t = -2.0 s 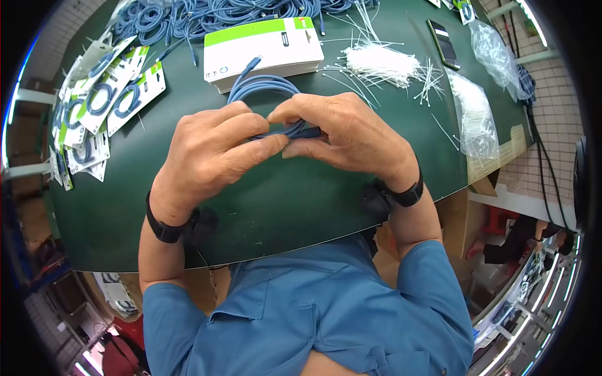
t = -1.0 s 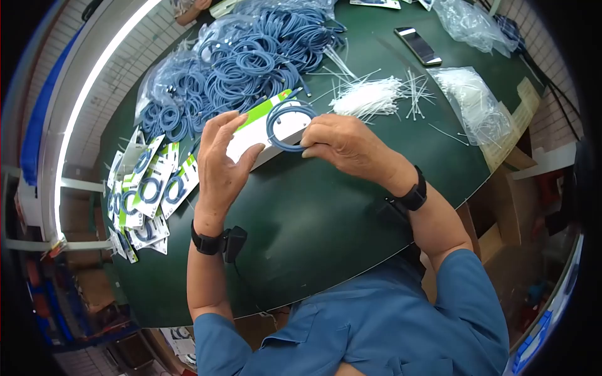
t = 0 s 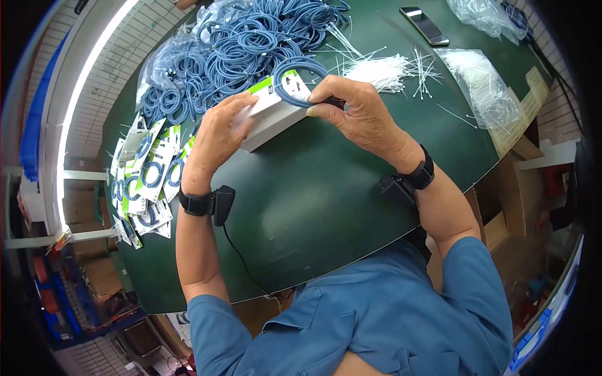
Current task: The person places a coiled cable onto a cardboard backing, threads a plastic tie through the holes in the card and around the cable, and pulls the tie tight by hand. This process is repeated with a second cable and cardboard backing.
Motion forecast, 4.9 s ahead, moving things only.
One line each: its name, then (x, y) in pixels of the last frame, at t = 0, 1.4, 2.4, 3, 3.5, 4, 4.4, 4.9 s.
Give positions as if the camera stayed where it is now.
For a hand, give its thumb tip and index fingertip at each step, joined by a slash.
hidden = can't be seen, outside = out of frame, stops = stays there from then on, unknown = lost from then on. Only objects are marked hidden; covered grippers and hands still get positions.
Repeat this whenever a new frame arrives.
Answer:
coiled blue cable: (301, 82) (273, 161) (274, 172) (268, 183) (270, 185) stops
green and white backing card: (266, 98) (272, 198) (284, 178) (280, 192) (280, 194) (280, 193) (282, 189) (287, 187)
left hand: (261, 125)/(255, 95) (277, 204)/(291, 198) (284, 195)/(289, 182) (266, 185)/(269, 179) (263, 181)/(273, 179) (265, 185)/(274, 181) (268, 187)/(273, 181) (266, 188)/(268, 179)
right hand: (310, 115)/(314, 105) (293, 185)/(289, 179) (294, 194)/(289, 184) (287, 207)/(275, 197) (291, 206)/(276, 199) (290, 209)/(276, 200) (290, 200)/(277, 190) (336, 116)/(341, 111)

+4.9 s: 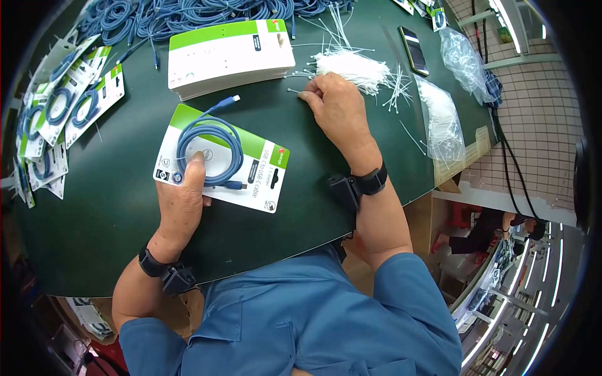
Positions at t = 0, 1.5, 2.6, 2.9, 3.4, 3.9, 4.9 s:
coiled blue cable: (210, 151) (260, 221) (319, 253) (324, 261) stops
green and white backing card: (224, 158) (248, 202) (270, 233) (274, 243) (272, 245) stops
white zip tie: (299, 92) (292, 95) (283, 152) (260, 185) (255, 190) (249, 185) (255, 204)
left hand: (199, 154)/(202, 142) (236, 215)/(242, 187) (247, 236)/(261, 219) (254, 245)/(271, 231) (251, 246)/(270, 231) (252, 244)/(269, 230) (258, 234)/(266, 221)
right hand: (305, 93)/(311, 90) (291, 97)/(297, 95) (286, 140)/(284, 131) (262, 177)/(261, 165) (255, 186)/(257, 169) (253, 177)/(254, 162) (262, 211)/(265, 203)

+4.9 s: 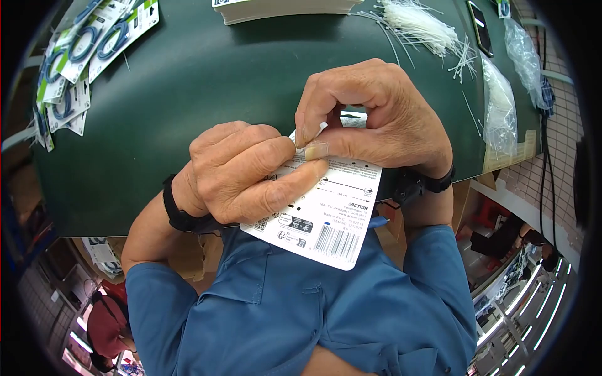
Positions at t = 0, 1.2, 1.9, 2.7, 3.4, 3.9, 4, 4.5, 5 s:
coiled blue cable: (378, 222) outside outside (325, 1) outside (323, 1) (322, 1) (330, 8) (320, 10)
green and white backing card: (320, 197) outside outside outside outside outside (334, 0) (339, 9) (319, 9)
white zip tie: (309, 139) (326, 60) (301, 86) (313, 89) (310, 103) (310, 106) (312, 107) (357, 26) (342, 14)
left hand: (303, 179)/(320, 162) outside outside (313, 0)/outside outside unknown
right hand: (316, 149)/(322, 139) (333, 50)/(328, 35) (306, 68)/(305, 56) (324, 55)/(328, 42) (314, 72)/(323, 60) (312, 75)/(320, 64) (312, 75)/(320, 63) (338, 33)/(353, 23) (338, 25)/(336, 11)

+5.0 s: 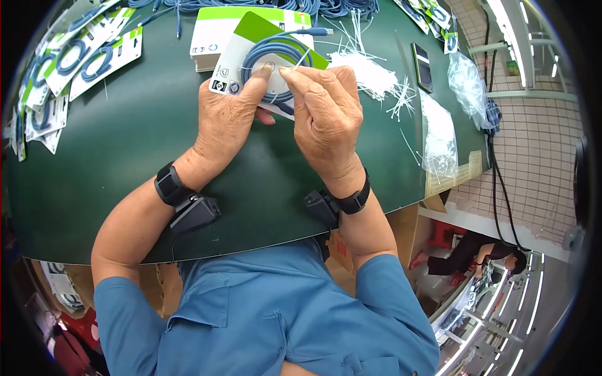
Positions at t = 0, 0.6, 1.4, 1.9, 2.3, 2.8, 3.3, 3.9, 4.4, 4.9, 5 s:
coiled blue cable: (276, 69) (280, 70) (283, 68) (284, 69) (285, 72) (285, 73) (280, 73) (302, 109) (301, 111) (310, 119) (305, 126)
green and white backing card: (275, 68) (277, 67) (280, 58) (281, 60) (282, 66) (286, 70) (288, 68) (314, 107) (314, 107) (322, 115) (319, 117)
white zip tie: (292, 73) (276, 98) (282, 108) (279, 115) (278, 113) (276, 117) (276, 106) (292, 140) (287, 141) (301, 136) (304, 131)
left hand: (268, 70)/(269, 65) (272, 72)/(272, 67) (273, 67)/(271, 60) (274, 69)/(271, 63) (278, 79)/(277, 76) (277, 85)/(275, 77) (274, 70)/(272, 62) (298, 98)/(295, 83) (297, 98)/(293, 85) (306, 110)/(303, 95) (304, 124)/(304, 111)
right hand: (288, 82)/(287, 72) (284, 97)/(280, 89) (287, 117)/(291, 110) (287, 109)/(289, 104) (283, 104)/(285, 98) (285, 111)/(282, 101) (356, 87)/(371, 77) (345, 117)/(318, 102) (335, 110)/(309, 94) (326, 102)/(312, 90) (328, 90)/(315, 90)

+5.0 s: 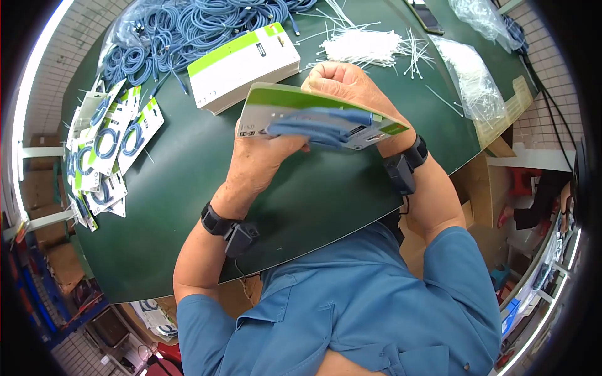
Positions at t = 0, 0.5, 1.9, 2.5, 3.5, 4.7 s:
coiled blue cable: (310, 128) (295, 142) (281, 130) (278, 128) (281, 133) (285, 137)
green and white backing card: (320, 115) (307, 120) (293, 125) (286, 125) (288, 130) (295, 131)
white zip tie: (308, 135) (309, 109) (291, 147) (284, 142) (284, 148) (283, 147)
left hand: (308, 127)/(304, 116) (294, 125)/(289, 115) (272, 131)/(271, 101) (268, 127)/(267, 104) (266, 128)/(265, 119) (266, 137)/(264, 133)
right hand: (314, 88)/(307, 92) (318, 84)/(320, 90) (293, 111)/(288, 88) (292, 111)/(296, 98) (295, 121)/(300, 110) (304, 121)/(303, 109)

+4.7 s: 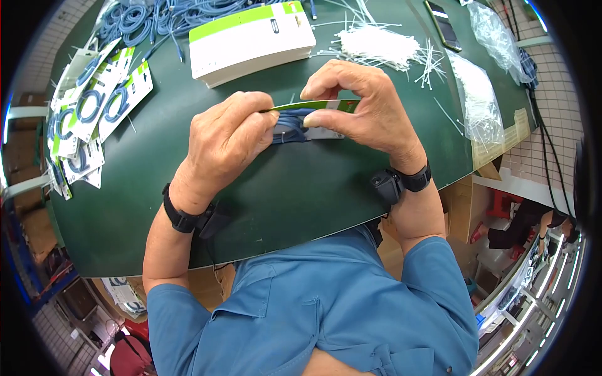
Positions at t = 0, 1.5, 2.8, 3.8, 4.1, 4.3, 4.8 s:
coiled blue cable: (288, 125) (318, 145) (317, 145) (317, 145) (320, 145) (318, 148) (302, 149)
green and white backing card: (301, 120) (334, 137) (332, 139) (332, 141) (333, 140) (332, 141) (318, 143)
white zip tie: (284, 136) (321, 117) (320, 121) hidden hidden hidden (302, 164)
white zip tie: hidden (351, 87) (315, 92) (311, 138) (310, 153) (313, 153) (306, 108)
left hand: (266, 122)/(266, 117) (291, 139)/(292, 140) (295, 142)/(290, 142) (293, 144)/(290, 142) (294, 140)/(294, 142) (294, 138)/(293, 141) (282, 133)/(287, 129)
right hand: (312, 111)/(314, 99) (352, 53)/(350, 60) (309, 82)/(313, 93) (308, 110)/(309, 114) (306, 109)/(303, 106) (304, 117)/(299, 110) (312, 99)/(305, 91)

